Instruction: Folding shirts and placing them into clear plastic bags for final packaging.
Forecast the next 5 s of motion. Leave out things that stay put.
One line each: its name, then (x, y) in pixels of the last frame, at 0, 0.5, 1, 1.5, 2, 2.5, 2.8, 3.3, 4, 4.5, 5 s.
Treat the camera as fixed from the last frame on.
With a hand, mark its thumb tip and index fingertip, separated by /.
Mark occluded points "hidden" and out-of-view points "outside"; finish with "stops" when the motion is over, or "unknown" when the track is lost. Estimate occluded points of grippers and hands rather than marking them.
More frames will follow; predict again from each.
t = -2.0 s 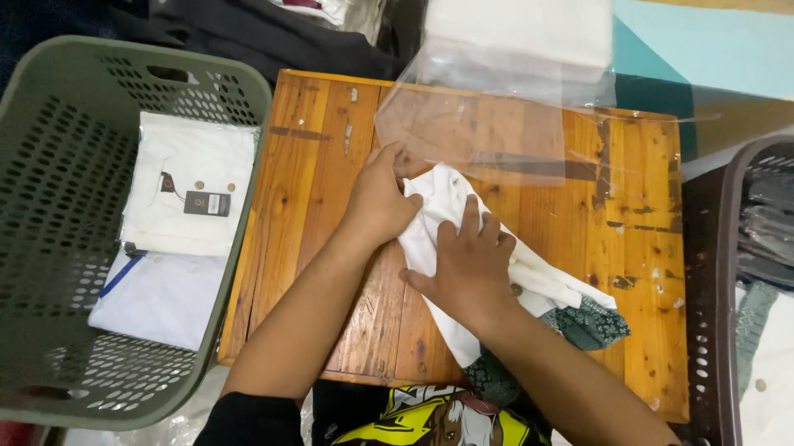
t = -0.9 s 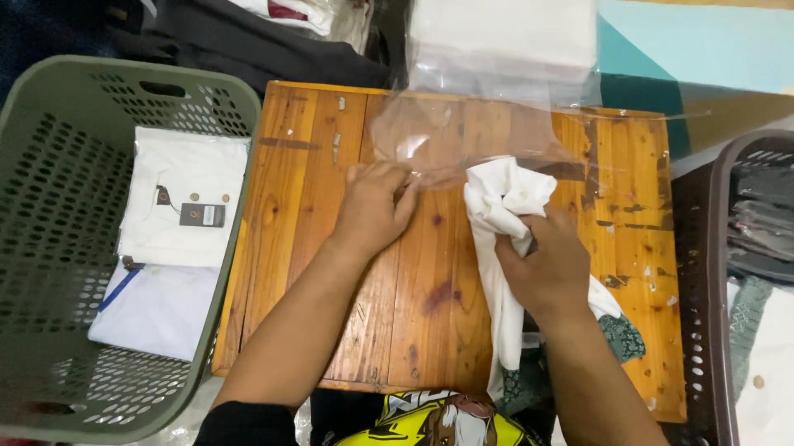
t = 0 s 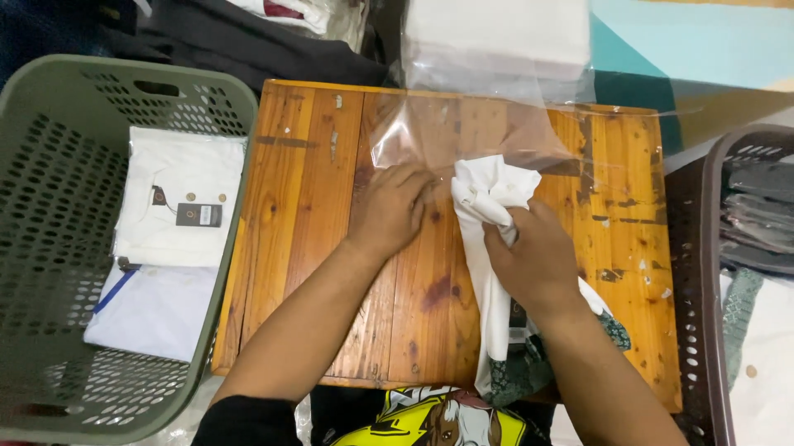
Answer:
white shirt with green patterned band: (519, 275) (509, 277) (497, 273) (472, 272) (481, 267) (487, 267) (487, 266) (486, 268) (479, 268) (480, 270) (484, 274)
clear plastic bag: (474, 118) (485, 120) (467, 103) (463, 99) (450, 112) (445, 116) (440, 120) (442, 119) (451, 116) (457, 122) (479, 126)
left hand: (420, 197)/(434, 182) (434, 196)/(459, 175) (439, 199)/(451, 198) (443, 207)/(446, 211) (443, 221)/(440, 221) (439, 204)/(452, 189) (432, 203)/(451, 200) (432, 207)/(455, 206) (408, 174)/(378, 161) (418, 191)/(392, 172) (423, 200)/(406, 165)
right hand: (485, 220)/(499, 225) (480, 221)/(491, 225) (472, 217)/(487, 216) (458, 212)/(477, 210) (484, 226)/(496, 179) (524, 175)/(549, 153) (537, 166)/(543, 141) (536, 172)/(542, 162) (526, 182)/(536, 161) (534, 186)/(541, 167) (580, 218)/(587, 182)

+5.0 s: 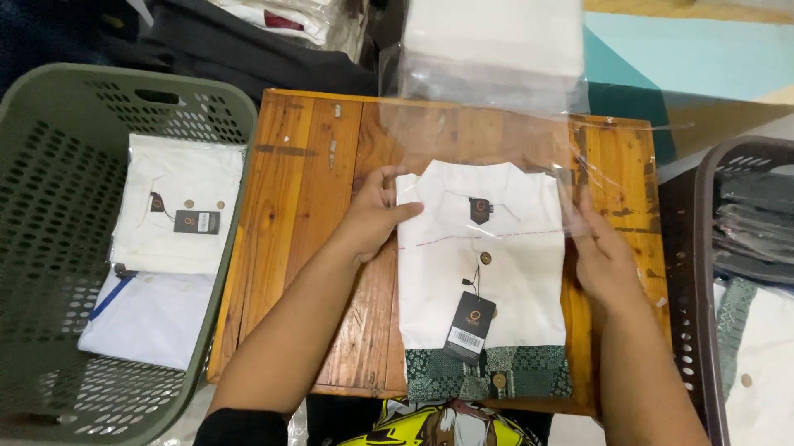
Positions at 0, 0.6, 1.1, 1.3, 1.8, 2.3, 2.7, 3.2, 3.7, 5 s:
white shirt with green patterned band: (483, 282) (486, 283) (485, 284) (486, 287) (490, 298) (488, 277) (470, 277) (470, 285) (473, 292) (466, 289)
clear plastic bag: (478, 136) (484, 152) (486, 154) (488, 159) (494, 172) (501, 175) (490, 174) (489, 176) (492, 199) (476, 246)
left hand: (422, 208)/(405, 174) (426, 198)/(431, 187) (423, 206)/(427, 189) (429, 214)/(435, 200) (440, 238)/(449, 225) (432, 225)/(434, 203) (422, 215)/(424, 198) (412, 201)/(422, 205) (418, 227)/(423, 224) (395, 284)/(396, 258)
right hand: (577, 227)/(584, 191) (586, 193)/(585, 192) (553, 201)/(557, 180) (559, 226)/(566, 177) (553, 234)/(561, 185) (550, 247)/(587, 183) (538, 230)/(545, 204) (541, 230)/(540, 202) (536, 260)/(547, 213) (531, 307)/(544, 249)

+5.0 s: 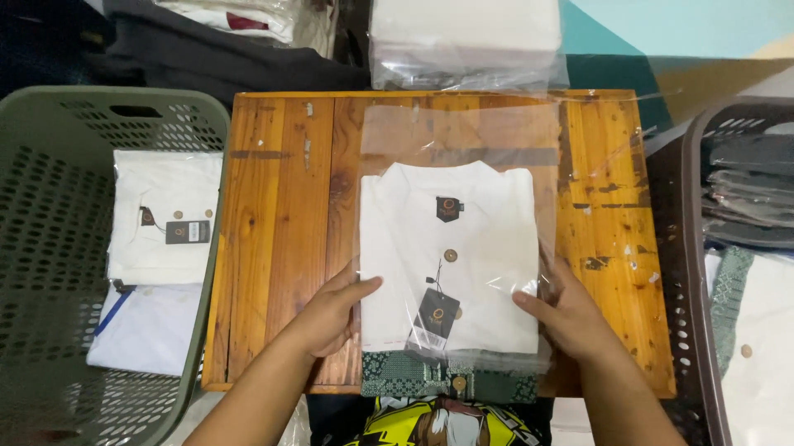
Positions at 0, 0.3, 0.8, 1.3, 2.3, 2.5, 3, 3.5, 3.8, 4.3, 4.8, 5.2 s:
white shirt with green patterned band: (449, 280) (447, 292) (447, 299) (444, 233) (443, 231) (445, 230) (438, 227) (440, 206) (442, 189) (439, 202) (433, 215) (435, 206)
clear plastic bag: (457, 235) (450, 245) (449, 262) (445, 199) (442, 199) (444, 198) (441, 197) (440, 186) (441, 180) (445, 201) (440, 211) (439, 212)
left hand: (377, 280)/(380, 253) (375, 286)/(375, 264) (372, 314)/(377, 278) (383, 258)/(367, 221) (357, 250)/(361, 229) (367, 266)/(392, 231) (399, 277)/(378, 230) (413, 283)/(383, 235) (402, 276)/(380, 235) (410, 287)/(403, 267) (421, 323)/(416, 309) (424, 300)/(436, 298)
right hand: (514, 293)/(528, 232) (511, 291)/(521, 236) (517, 314)/(529, 262) (513, 252)/(564, 193) (424, 334)/(419, 268) (446, 322)/(431, 262) (434, 329)/(416, 271) (441, 285)/(418, 239) (425, 271)/(419, 220) (436, 294)/(422, 241) (428, 308)/(408, 244) (410, 311)/(408, 235)

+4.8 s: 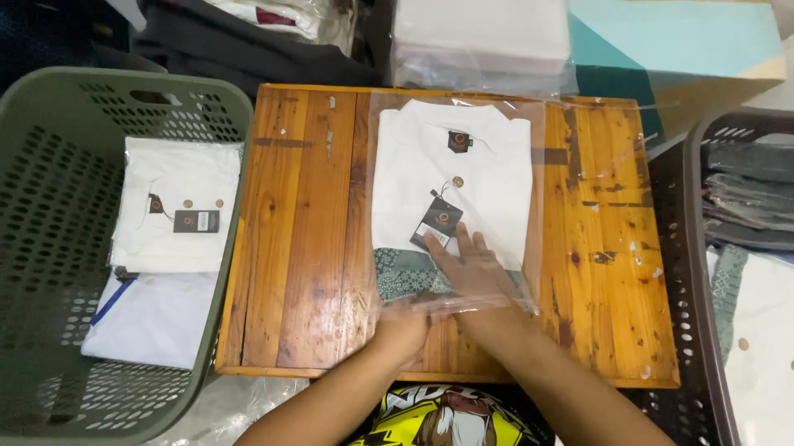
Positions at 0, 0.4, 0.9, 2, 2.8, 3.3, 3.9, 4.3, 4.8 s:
white shirt with green patterned band: (452, 204) (454, 196) (453, 199) (453, 200) (452, 198) (443, 189) (445, 193) (449, 192) (451, 208)
left hand: (433, 313)/(427, 300) (440, 287)/(451, 286) (381, 305)/(362, 264) (355, 260)/(362, 264) (365, 261)/(368, 267) (370, 264)/(372, 268) (363, 257)/(362, 264) (364, 258)/(371, 261) (361, 250)/(361, 260)
right hand: (445, 295)/(426, 232) (427, 297)/(427, 224) (441, 297)/(468, 243) (443, 305)/(426, 260) (421, 281)/(422, 235) (423, 293)/(424, 224) (523, 328)/(517, 324) (540, 232)/(538, 249) (555, 243)/(552, 255)

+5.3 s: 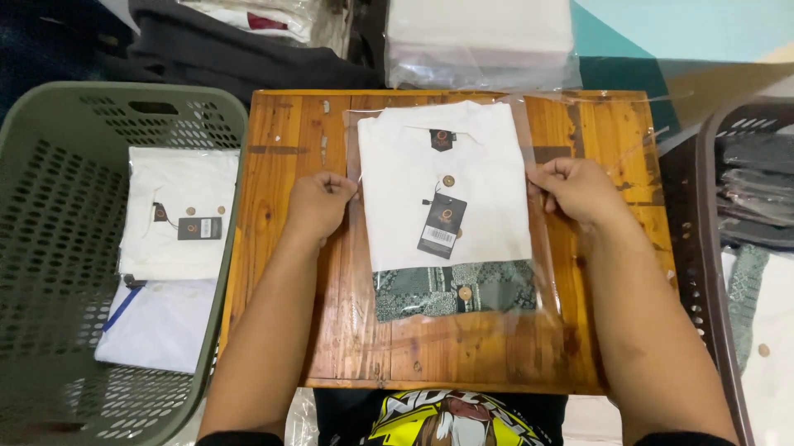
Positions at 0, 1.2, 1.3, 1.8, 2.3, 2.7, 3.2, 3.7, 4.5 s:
white shirt with green patterned band: (448, 211) (448, 231) (448, 231) (448, 231) (448, 231) (448, 231) (448, 231) (448, 231) (446, 215)
clear plastic bag: (449, 223) (451, 246) (451, 246) (448, 242) (448, 242) (448, 242) (448, 242) (448, 242) (443, 221)
left hand: (351, 189)/(354, 188) (420, 205)/(405, 165) (420, 205)/(405, 165) (447, 233)/(419, 163) (450, 244)/(423, 168) (356, 208)/(373, 193) (337, 295)/(364, 288) (358, 321)/(367, 316) (371, 220)/(374, 214)
right hand: (534, 176)/(533, 182) (536, 124)/(543, 128) (544, 124)/(554, 123) (452, 199)/(471, 152) (454, 206)/(471, 158) (529, 239)/(506, 217) (539, 317)/(517, 297) (540, 335)/(521, 309) (509, 323)/(515, 278)

